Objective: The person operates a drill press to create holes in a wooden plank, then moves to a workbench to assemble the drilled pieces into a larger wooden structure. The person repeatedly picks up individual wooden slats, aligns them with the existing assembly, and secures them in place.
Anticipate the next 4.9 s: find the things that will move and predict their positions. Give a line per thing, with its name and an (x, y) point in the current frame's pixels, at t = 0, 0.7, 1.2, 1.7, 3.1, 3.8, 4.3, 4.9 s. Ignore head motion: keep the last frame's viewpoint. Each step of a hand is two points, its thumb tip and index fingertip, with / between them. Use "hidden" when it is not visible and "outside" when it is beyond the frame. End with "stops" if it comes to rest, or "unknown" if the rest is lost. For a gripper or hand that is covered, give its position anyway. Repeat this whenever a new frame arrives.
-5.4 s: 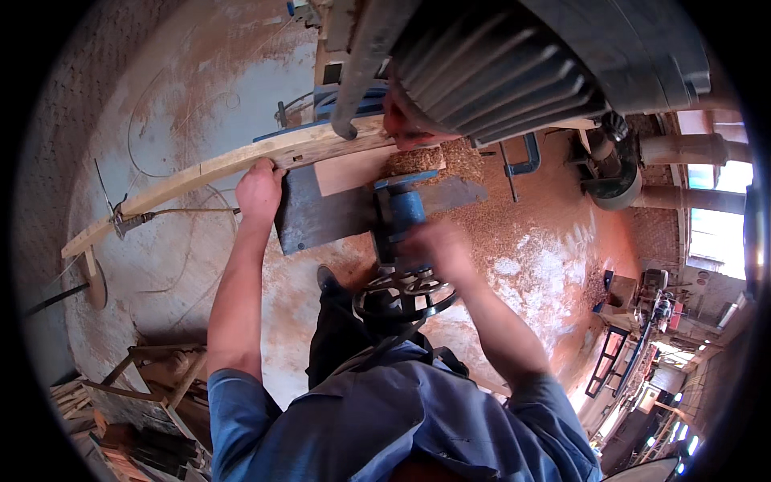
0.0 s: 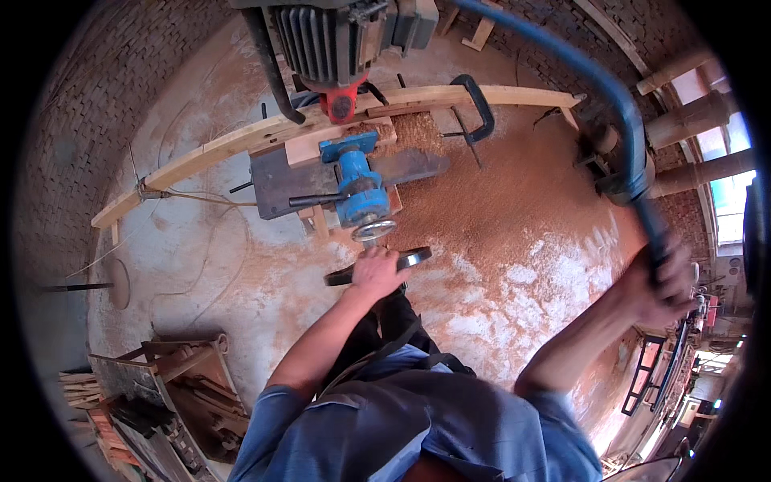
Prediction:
brown mortised wooden slat: (367, 117) (367, 117) (367, 117) (318, 136) (294, 149) (205, 301) (155, 411) outside
left hand: (407, 267)/(390, 257) (278, 231)/(292, 225) (342, 172)/(342, 163) (272, 144)/(271, 142) (252, 163)/(253, 163) (212, 339)/(221, 337) (199, 440)/(192, 434) outside

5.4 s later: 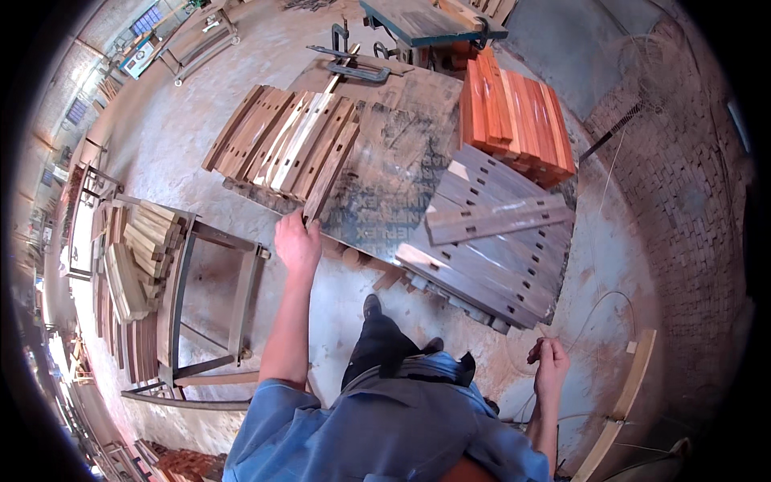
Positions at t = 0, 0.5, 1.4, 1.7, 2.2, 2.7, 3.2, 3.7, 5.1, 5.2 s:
brown mortised wooden slat: (330, 172) (328, 149) stops
left hand: (314, 223)/(302, 211) (315, 175)/(308, 165) (309, 273)/(291, 261) (294, 260)/(281, 256) (269, 164)/(261, 157) (278, 160)/(270, 153) (266, 150)/(262, 138) (324, 91)/(314, 87) (346, 69)/(353, 66) (344, 66)/(352, 62)
right hand: (546, 340)/(536, 344) (506, 319)/(497, 325) (472, 316)/(464, 325) (482, 300)/(476, 305) (417, 267)/(411, 271) (366, 228)/(364, 234) (388, 162)/(404, 155) (380, 169)/(397, 160) stops

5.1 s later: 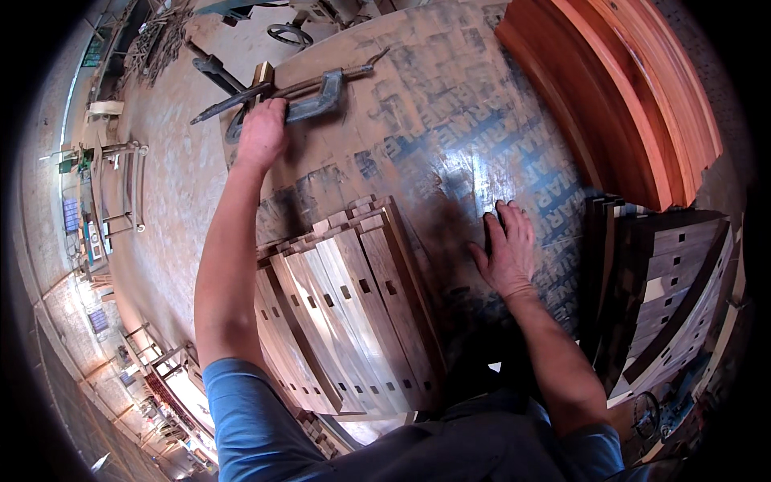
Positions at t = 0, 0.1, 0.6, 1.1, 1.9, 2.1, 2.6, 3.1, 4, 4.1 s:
pale slat with C-clamps attached: (265, 111) (256, 111) (244, 119) (214, 125) (231, 124) (232, 126) (232, 96) (303, 99) (328, 116) (326, 118)
left hand: (275, 120)/(281, 106) (267, 120)/(273, 103) (252, 114)/(243, 107) (145, 118)/(156, 124) (157, 113)/(170, 120) (161, 109)/(171, 115) (207, 84)/(207, 89) (322, 131)/(319, 112) (374, 162)/(369, 136) (371, 157)/(366, 131)

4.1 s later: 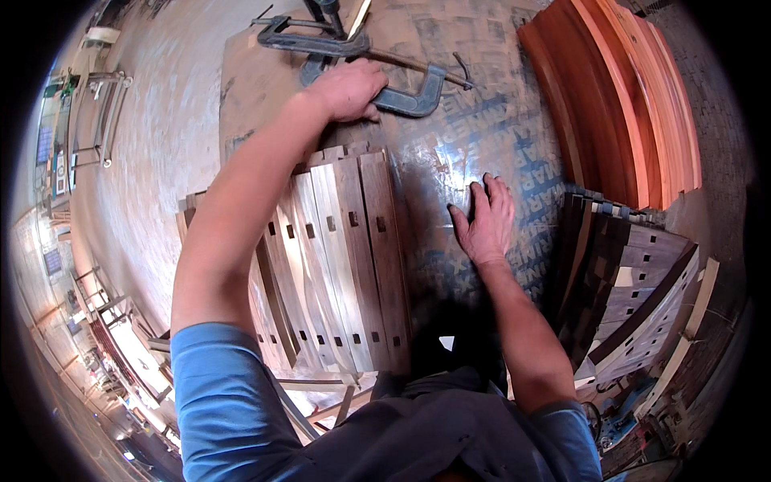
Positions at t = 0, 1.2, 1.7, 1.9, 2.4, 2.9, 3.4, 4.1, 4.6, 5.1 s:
pale slat with C-clamps attached: (343, 60) (368, 60) (368, 60) (368, 60) (368, 60) hidden hidden hidden hidden hidden
left hand: (376, 107)/(378, 82) (348, 379)/(318, 370) (404, 440)/(414, 417) (383, 477)/(384, 453) (432, 442)/(407, 446) (452, 477)/(443, 479) outside outside outside outside
right hand: (456, 210)/(475, 184) (448, 331)/(422, 292) (412, 459)/(397, 459) (403, 418)/(394, 410) (394, 462)/(394, 452) (429, 422)/(439, 421) (443, 411)/(449, 409) (502, 404)/(507, 402) (508, 403)/(512, 403) (489, 408)/(493, 406)

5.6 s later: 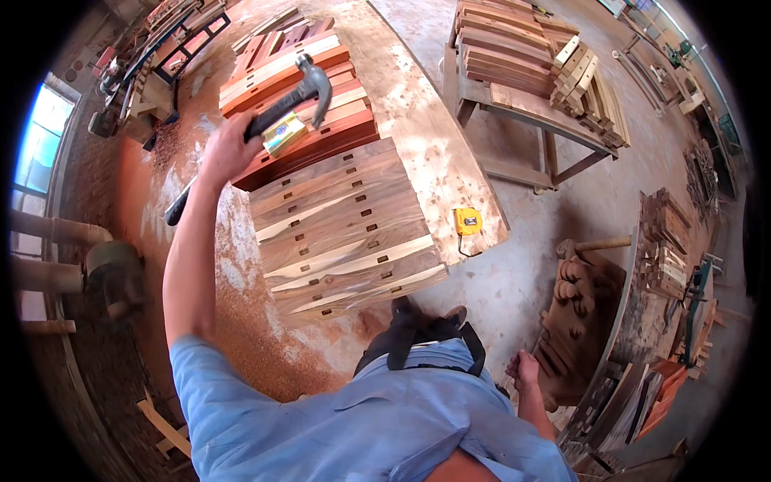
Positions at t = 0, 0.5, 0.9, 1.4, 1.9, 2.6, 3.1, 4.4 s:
claw hammer with black handle: (263, 123) (271, 107) (269, 108) (238, 127) stops
two-tone mortised wooden slat: (367, 295) (367, 295) (367, 295) (367, 295) (365, 299) (364, 303) (368, 306) (421, 312)
left hand: (258, 136)/(257, 119) (277, 113)/(280, 99) (269, 104)/(265, 91) (249, 293)/(242, 288) (286, 324)/(277, 313) (285, 324)/(286, 320) (285, 331)/(282, 322) (337, 356)/(317, 334)
right hand: (522, 350)/(516, 356) (519, 375)/(513, 380) (522, 356)/(516, 362) (498, 289)/(492, 290) (449, 284)/(449, 260) (454, 281)/(451, 259) (459, 286)/(450, 265) (512, 260)/(505, 258)

